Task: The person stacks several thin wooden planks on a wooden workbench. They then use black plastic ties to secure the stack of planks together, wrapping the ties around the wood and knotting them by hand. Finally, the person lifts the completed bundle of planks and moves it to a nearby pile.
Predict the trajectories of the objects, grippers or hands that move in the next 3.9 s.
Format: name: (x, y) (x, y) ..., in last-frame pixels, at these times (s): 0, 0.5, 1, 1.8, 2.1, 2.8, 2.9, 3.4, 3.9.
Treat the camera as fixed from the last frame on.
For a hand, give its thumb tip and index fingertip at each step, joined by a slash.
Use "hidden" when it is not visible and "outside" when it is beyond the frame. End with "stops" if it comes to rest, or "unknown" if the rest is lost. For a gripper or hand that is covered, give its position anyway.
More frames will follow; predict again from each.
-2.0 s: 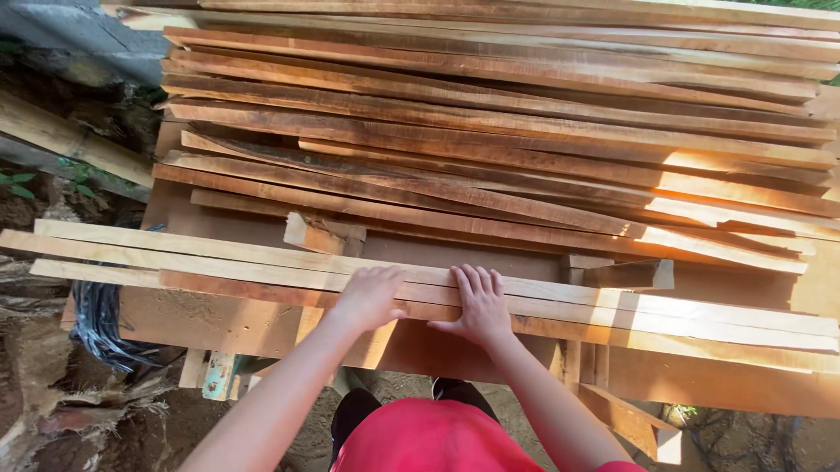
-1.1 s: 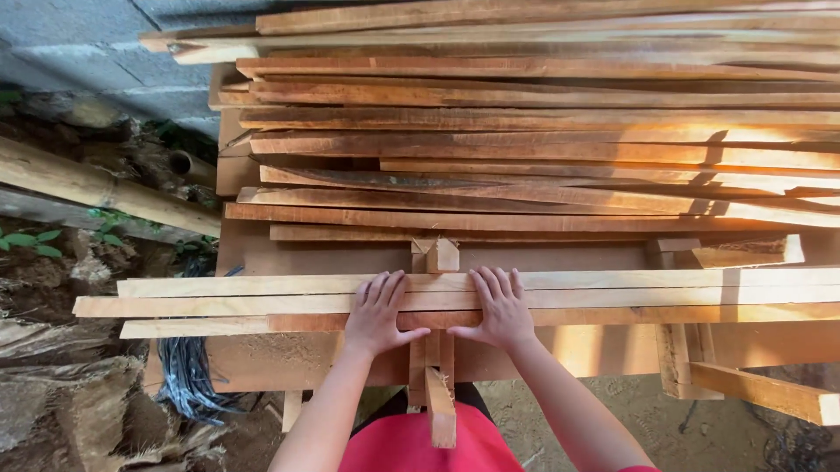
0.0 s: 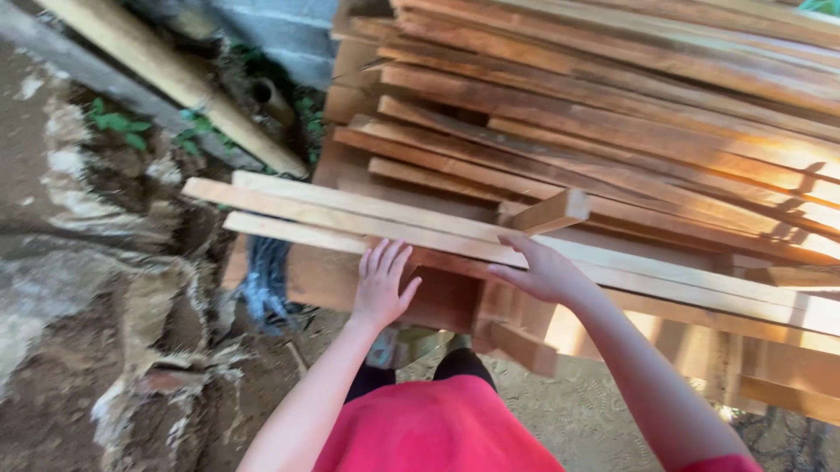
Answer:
black plastic tie: hidden hidden (277, 262) (386, 312) (449, 292) (503, 302) (503, 306) (499, 295) (476, 275)
left hand: (421, 280)/(409, 247) (265, 276)/(256, 264) (267, 266)/(264, 267) (280, 271)/(268, 267) (280, 272)/(256, 258) (414, 280)/(423, 282) (411, 280)/(426, 274) (422, 298)/(439, 299) (447, 305)/(461, 307)
right hand: (496, 274)/(501, 239) (285, 278)/(296, 263) (275, 254)/(284, 255) (343, 289)/(345, 288) (415, 261)/(418, 260) (453, 202)/(455, 203) (443, 210)/(444, 210) (436, 211)/(443, 226) (492, 252)/(477, 231)

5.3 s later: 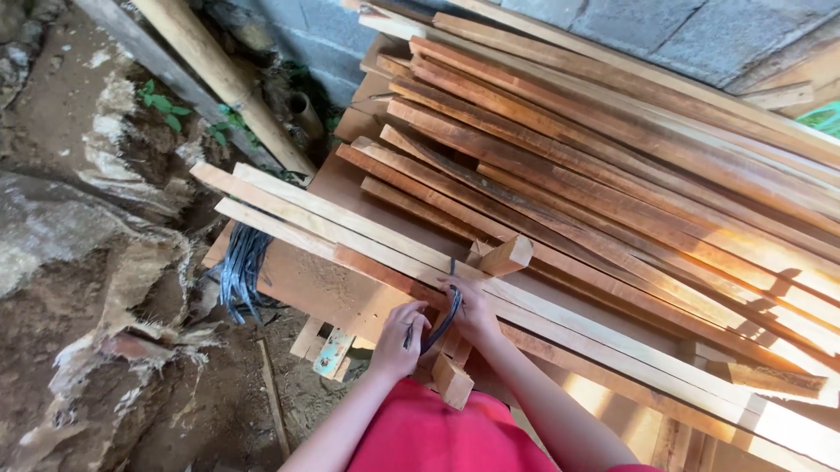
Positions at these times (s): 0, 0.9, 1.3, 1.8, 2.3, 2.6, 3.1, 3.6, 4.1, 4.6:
black plastic tie: (450, 309) (411, 252) (438, 237) (433, 242) (443, 257) (443, 254) (433, 259) (430, 260) (436, 257) (441, 260)
left hand: (421, 317)/(428, 329) (429, 257)/(439, 267) (430, 294)/(429, 308) (452, 231)/(450, 250) (470, 221)/(446, 243) (447, 250)/(435, 237) (444, 267)/(428, 277) (433, 264)/(434, 272) (430, 266)/(437, 269) (428, 268)/(429, 276)
right hand: (446, 287)/(440, 289) (439, 269)/(436, 268) (443, 247)/(441, 243) (444, 263)/(441, 263) (446, 256)/(438, 255) (447, 248)/(442, 257) (449, 245)/(437, 251) (444, 251)/(436, 250) (433, 260)/(432, 237) (447, 233)/(439, 247)

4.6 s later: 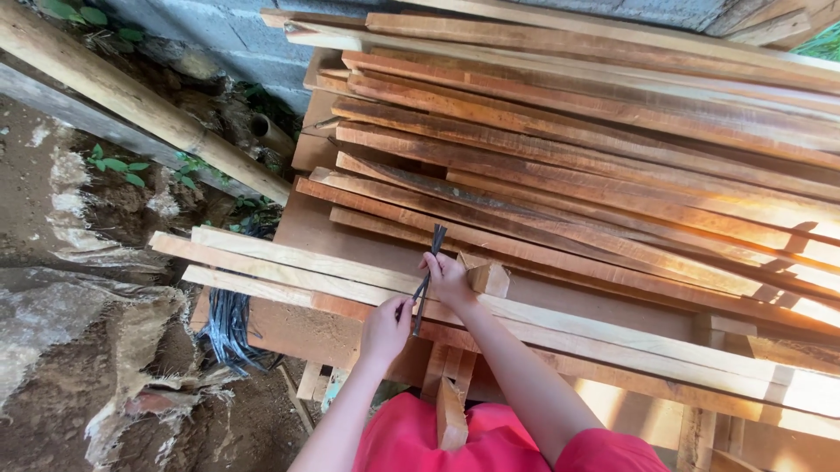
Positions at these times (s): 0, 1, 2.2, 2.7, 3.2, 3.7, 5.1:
black plastic tie: (424, 287) (413, 310) (425, 289) (428, 299) (434, 301) (427, 303) (431, 279)
left hand: (410, 302)/(414, 307) (427, 285)/(421, 286) (423, 304)/(424, 320) (428, 318)/(434, 336) (426, 292)/(433, 303) (426, 311)/(434, 325) (431, 274)/(426, 287)
right hand: (426, 255)/(421, 271) (435, 281)/(428, 281) (428, 240)/(422, 258) (434, 249)/(437, 258) (435, 251)/(428, 258) (434, 248)/(437, 256) (454, 229)/(439, 238)

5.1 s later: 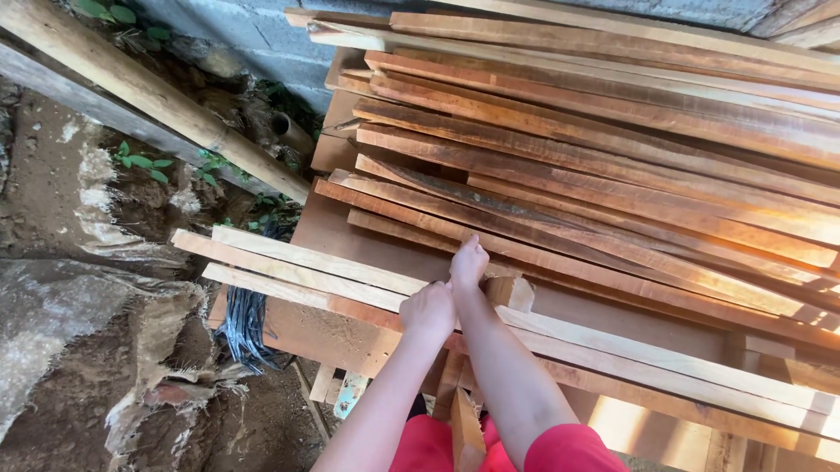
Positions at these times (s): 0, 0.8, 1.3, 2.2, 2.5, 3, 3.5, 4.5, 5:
black plastic tie: (450, 288) (450, 305) (449, 292) (448, 293) (448, 295) (447, 297) (441, 302) (443, 277) (446, 278)
left hand: (451, 285)/(446, 297) (448, 302)/(444, 321) (450, 298)/(449, 314) (446, 300)/(447, 317) (447, 304)/(445, 321) (447, 305)/(447, 322) (416, 298)/(433, 300) (441, 277)/(442, 272) (440, 276)/(439, 274)
right hand: (475, 237)/(460, 246) (465, 251)/(464, 255) (457, 230)/(451, 247) (443, 261)/(441, 273) (449, 257)/(449, 269) (449, 250)/(439, 262) (447, 265)/(443, 261) (445, 266)/(443, 275) (448, 279)/(442, 274)

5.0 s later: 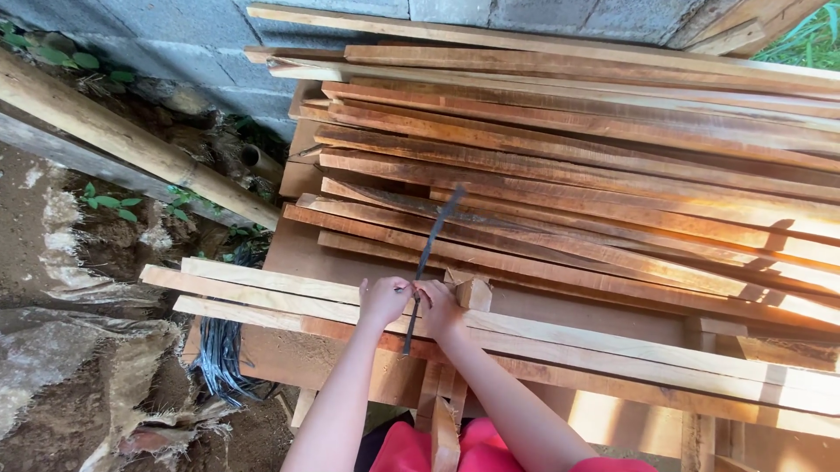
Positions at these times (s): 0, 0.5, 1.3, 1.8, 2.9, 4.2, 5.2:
left hand: (410, 290)/(410, 288) (406, 292)/(406, 291) (416, 280)/(409, 296) (406, 268)/(402, 283) (415, 282)/(405, 275) (410, 279)/(408, 279) (408, 279)/(409, 280)
right hand: (418, 291)/(411, 288) (424, 302)/(418, 296) (422, 300)/(411, 295) (426, 317)/(416, 313) (423, 323)/(432, 313) (433, 313)/(430, 311) (437, 305)/(429, 306)

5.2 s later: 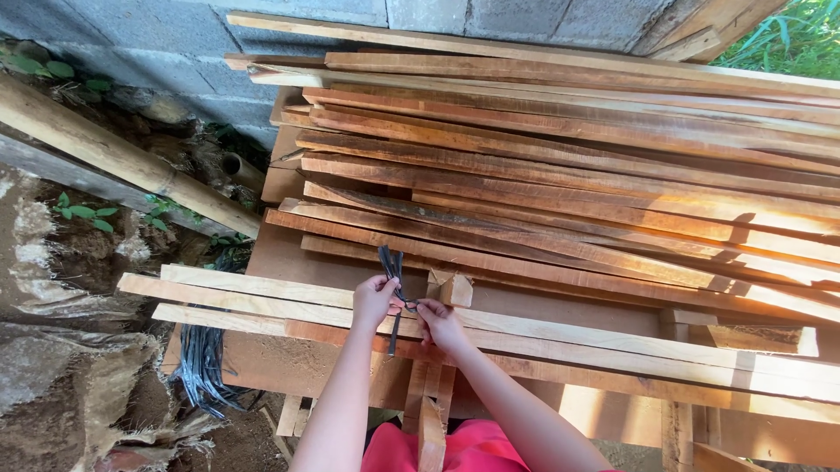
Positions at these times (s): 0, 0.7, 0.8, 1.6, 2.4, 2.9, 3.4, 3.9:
black plastic tie: (402, 303) (401, 305) (400, 305) (393, 298) (397, 303) (401, 282) (395, 307) (405, 304)
left hand: (393, 282)/(394, 282) (387, 277)/(393, 279) (387, 278)/(392, 279) (405, 303)/(395, 298) (404, 303)/(396, 305) (403, 306)/(397, 296) (386, 355)/(376, 327) (274, 359)/(282, 354)
right hand: (421, 306)/(413, 307) (416, 319)/(413, 332) (415, 319)/(414, 334) (390, 284)/(392, 287) (391, 274)/(388, 286) (388, 281)/(397, 261) (392, 323)/(394, 302) (265, 336)/(271, 325)

